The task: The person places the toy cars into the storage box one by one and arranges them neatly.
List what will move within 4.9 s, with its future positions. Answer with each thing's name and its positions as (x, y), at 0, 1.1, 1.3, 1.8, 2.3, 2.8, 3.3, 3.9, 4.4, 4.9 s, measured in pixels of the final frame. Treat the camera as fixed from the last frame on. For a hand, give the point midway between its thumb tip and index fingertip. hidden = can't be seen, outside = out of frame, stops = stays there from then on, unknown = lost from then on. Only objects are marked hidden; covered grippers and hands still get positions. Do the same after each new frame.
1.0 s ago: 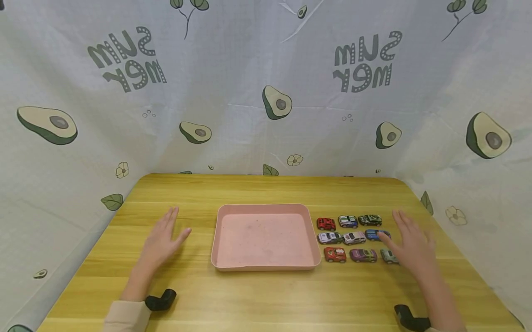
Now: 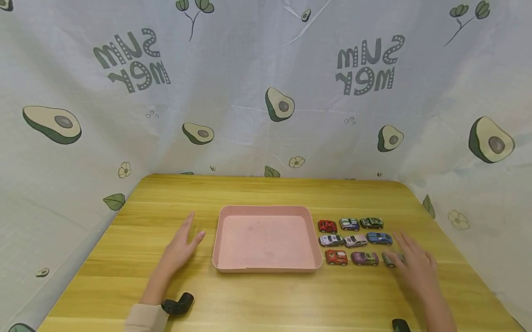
pale green and white toy car: (393, 259) (393, 259) (393, 259) (393, 259) (394, 261) (395, 260) (394, 255) (381, 245) (355, 239) (324, 235)
left hand: (206, 223) (223, 224) (225, 226) (230, 229) unknown
right hand: (403, 241) (401, 251) (401, 253) (403, 255) (404, 258) (406, 258) (406, 254) (393, 245) (364, 238) (332, 236)

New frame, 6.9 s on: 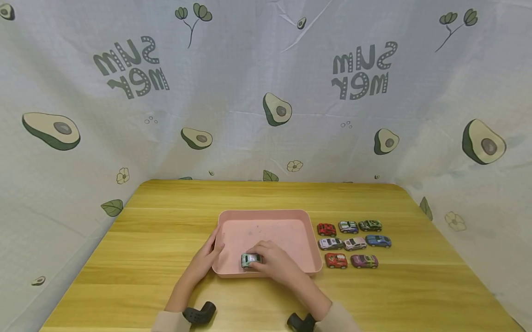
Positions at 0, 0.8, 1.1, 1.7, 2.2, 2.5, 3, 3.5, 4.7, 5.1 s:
right hand: (257, 262) (251, 266) (248, 268) (249, 265) (257, 256) (264, 250) (280, 243) (299, 238) (342, 236) (356, 236)

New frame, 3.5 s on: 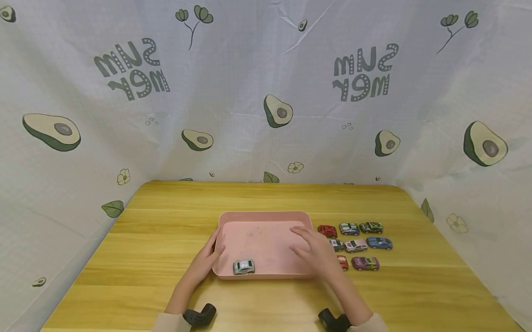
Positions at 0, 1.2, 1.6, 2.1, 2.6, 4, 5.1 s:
right hand: (300, 240) (343, 238) (357, 238) (372, 238) (384, 242) (387, 243) (392, 242)

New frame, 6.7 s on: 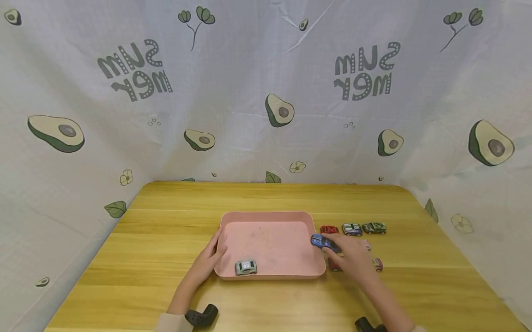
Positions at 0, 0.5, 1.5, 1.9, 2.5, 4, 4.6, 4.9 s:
blue toy car: (325, 243) (306, 237) (267, 240) (254, 244) (246, 252) stops
right hand: (333, 244) (315, 238) (274, 242) (260, 245) (253, 252) (265, 249) (285, 245) (297, 244)

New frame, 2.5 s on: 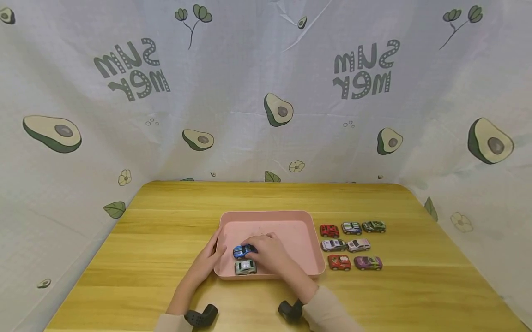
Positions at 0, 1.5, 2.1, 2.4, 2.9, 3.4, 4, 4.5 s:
right hand: (252, 252) (264, 249) (285, 245) (296, 244) (316, 246) (346, 238) (382, 237) (388, 231)

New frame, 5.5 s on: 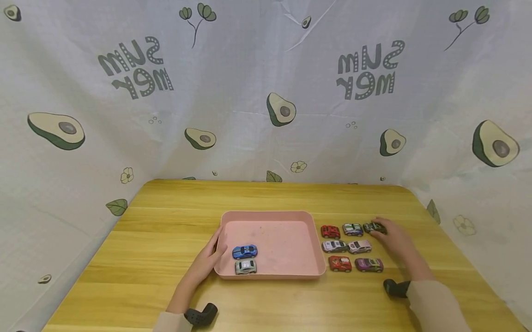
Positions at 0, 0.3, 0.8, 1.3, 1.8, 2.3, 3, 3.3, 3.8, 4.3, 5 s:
dark green camouflage toy car: (375, 228) (377, 225) (375, 222) (367, 228) (347, 237) (321, 237) (276, 243) (265, 240) (250, 234) (245, 239) (243, 240)
right hand: (382, 226) (385, 224) (384, 221) (376, 228) (355, 235) (329, 236) (283, 244) (270, 241) (257, 236) (251, 240) (250, 240)

